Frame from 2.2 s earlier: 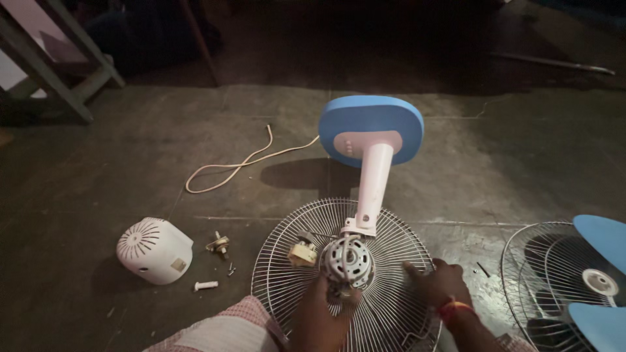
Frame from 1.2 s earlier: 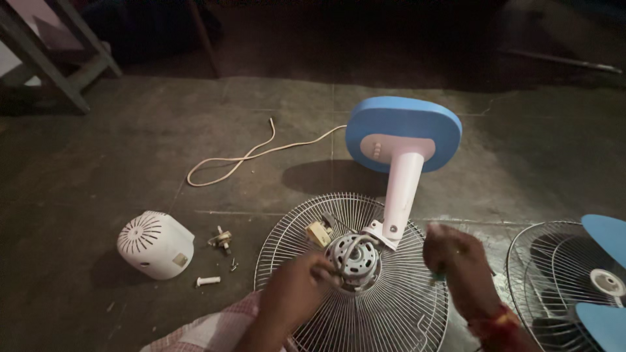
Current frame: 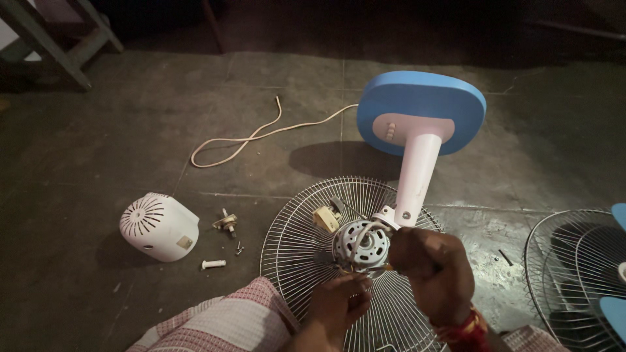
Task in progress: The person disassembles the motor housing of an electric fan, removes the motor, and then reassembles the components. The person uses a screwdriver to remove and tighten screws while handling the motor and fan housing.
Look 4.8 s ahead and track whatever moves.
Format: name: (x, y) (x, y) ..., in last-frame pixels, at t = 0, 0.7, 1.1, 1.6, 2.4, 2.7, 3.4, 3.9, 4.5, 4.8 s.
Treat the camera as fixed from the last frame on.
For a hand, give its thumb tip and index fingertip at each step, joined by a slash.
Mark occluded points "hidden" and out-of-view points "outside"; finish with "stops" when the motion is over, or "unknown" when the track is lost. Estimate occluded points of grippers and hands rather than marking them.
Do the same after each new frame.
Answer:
green-handled screwdriver: (393, 266) (398, 251) (372, 249) (381, 257) (383, 259) (383, 261) (390, 245) (386, 247) (383, 247) (393, 245)
left hand: (366, 285)/(366, 283) (380, 272)/(372, 246) (377, 260)/(376, 260) (387, 266)/(386, 237) (394, 274)/(394, 252) (386, 269)/(387, 256) (358, 287)/(362, 279) (364, 282)/(364, 284) (356, 276)/(367, 279) (354, 290)/(364, 285)
right hand: (439, 239)/(433, 270) (368, 248)/(392, 245) (367, 272)/(366, 222) (384, 269)/(382, 239) (381, 275)/(375, 246) (378, 276)/(375, 248) (387, 260)/(382, 230) (387, 261)/(379, 232) (381, 267)/(381, 236) (383, 262)/(389, 232)

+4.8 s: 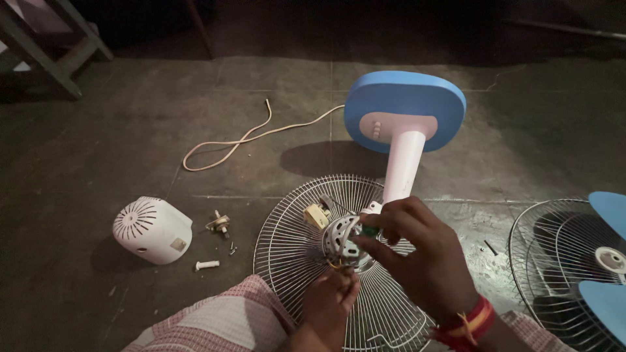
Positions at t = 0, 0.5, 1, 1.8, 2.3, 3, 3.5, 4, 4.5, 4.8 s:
left hand: (340, 281)/(351, 277) (339, 278)/(348, 271) (342, 279)/(347, 277) (340, 276)/(345, 277) (340, 276)/(346, 272) (337, 269)/(344, 275) (338, 268)/(340, 277) (340, 274)/(346, 273) (341, 274)/(346, 271) (345, 271)/(349, 269)

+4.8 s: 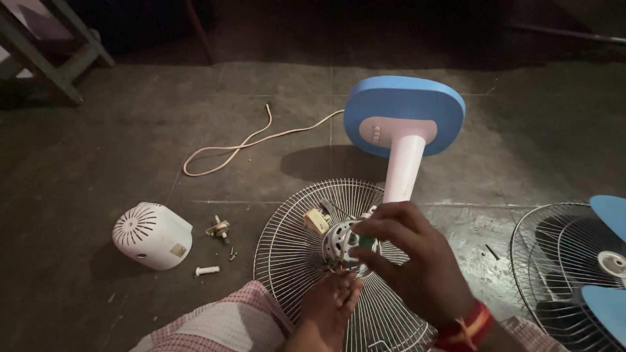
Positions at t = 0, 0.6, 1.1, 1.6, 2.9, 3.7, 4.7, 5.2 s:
green-handled screwdriver: (366, 241) (369, 237) (371, 244) (396, 239) (396, 240) (424, 294) hidden hidden
left hand: (344, 274)/(348, 272) (341, 274)/(347, 276) (348, 265)/(353, 285) (360, 273)/(355, 267) (356, 275)/(349, 267) (355, 250)/(355, 247) (363, 272)/(336, 221) (359, 265)/(334, 218)
right hand: (358, 257)/(357, 228) (363, 253)/(362, 223) (371, 241)/(369, 224) (402, 223)/(395, 203) (405, 215)/(395, 203) (364, 271)/(362, 273) (454, 253)/(471, 280) (404, 232)/(423, 231)

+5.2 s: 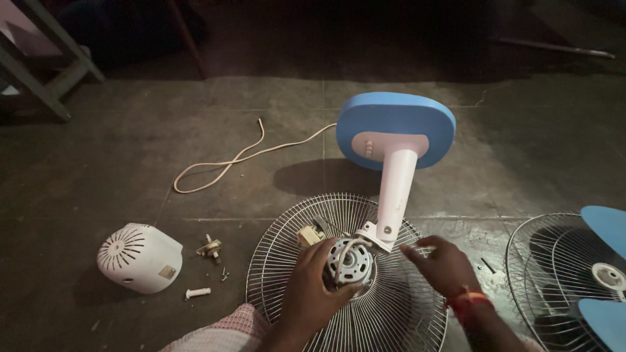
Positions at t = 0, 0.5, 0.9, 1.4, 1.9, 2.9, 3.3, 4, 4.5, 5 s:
blue and white table fan with exposed motor and rear grille: (350, 261) (354, 260) (342, 257) (339, 258) (336, 263) stops
green-handled screwdriver: hidden hidden hidden (466, 337) (401, 304) (392, 251) (385, 244) (380, 253) stops
left hand: (358, 287)/(332, 238) (359, 286)/(342, 242) (336, 288)/(322, 234) (338, 291)/(321, 235) (377, 301)/(346, 265) (347, 284)/(341, 267) (345, 279)/(311, 248) (335, 277)/(316, 249) stops
right hand: (403, 249)/(422, 247) (413, 258)/(434, 267) (417, 296)/(448, 312) (414, 307)/(425, 313) (399, 268)/(388, 250) (406, 245)/(411, 217) (394, 245)/(404, 208) (389, 249)/(395, 217) (387, 252)/(391, 219) (386, 256)/(383, 222)

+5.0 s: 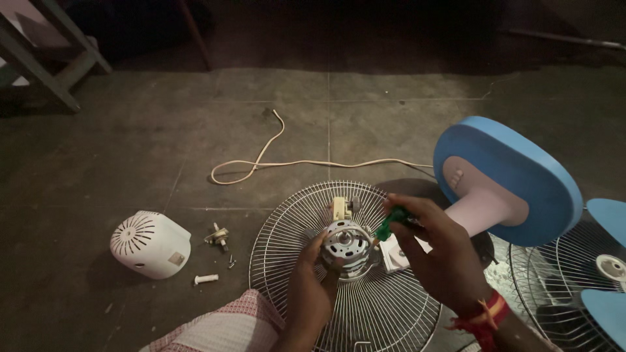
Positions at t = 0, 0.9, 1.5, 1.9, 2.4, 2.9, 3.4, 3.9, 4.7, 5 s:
left hand: (344, 257)/(327, 234) (315, 260)/(327, 262) (352, 274)/(350, 273) (333, 271)/(338, 271) (336, 273)/(347, 272) (342, 270)/(349, 268) (345, 274)/(347, 268) (336, 272)/(343, 267) (344, 275)/(343, 268) (345, 277)/(346, 271)
right hand: (393, 233)/(391, 202) (379, 240)/(377, 217) (389, 238)/(380, 213) (384, 232)/(390, 205) (379, 232)/(381, 203) (377, 235)/(378, 211) (387, 227)/(389, 202) (389, 233)/(386, 209) (382, 236)/(383, 204) (374, 240)/(377, 211)

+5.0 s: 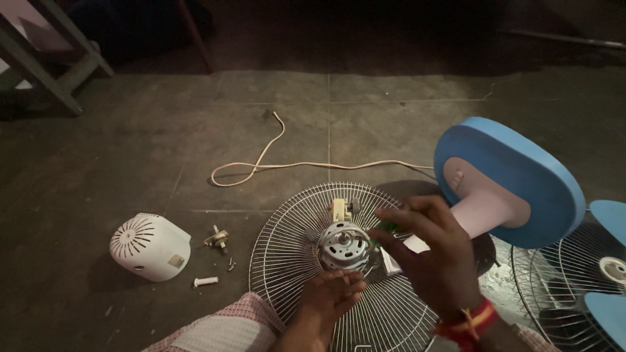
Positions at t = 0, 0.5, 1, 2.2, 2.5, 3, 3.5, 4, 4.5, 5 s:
green-handled screwdriver: (385, 228) (384, 225) (382, 229) (376, 229) (382, 223) (395, 226) (430, 270) (460, 308) (448, 308) (456, 304)
right hand: (375, 242)/(378, 212) (373, 237)/(381, 210) (368, 240)/(378, 214) (381, 233)/(382, 195) (373, 236)/(382, 208) (404, 223)/(412, 207) (364, 260)/(368, 255) (365, 258)/(369, 262) (357, 263)/(373, 257) (357, 260)/(372, 261)

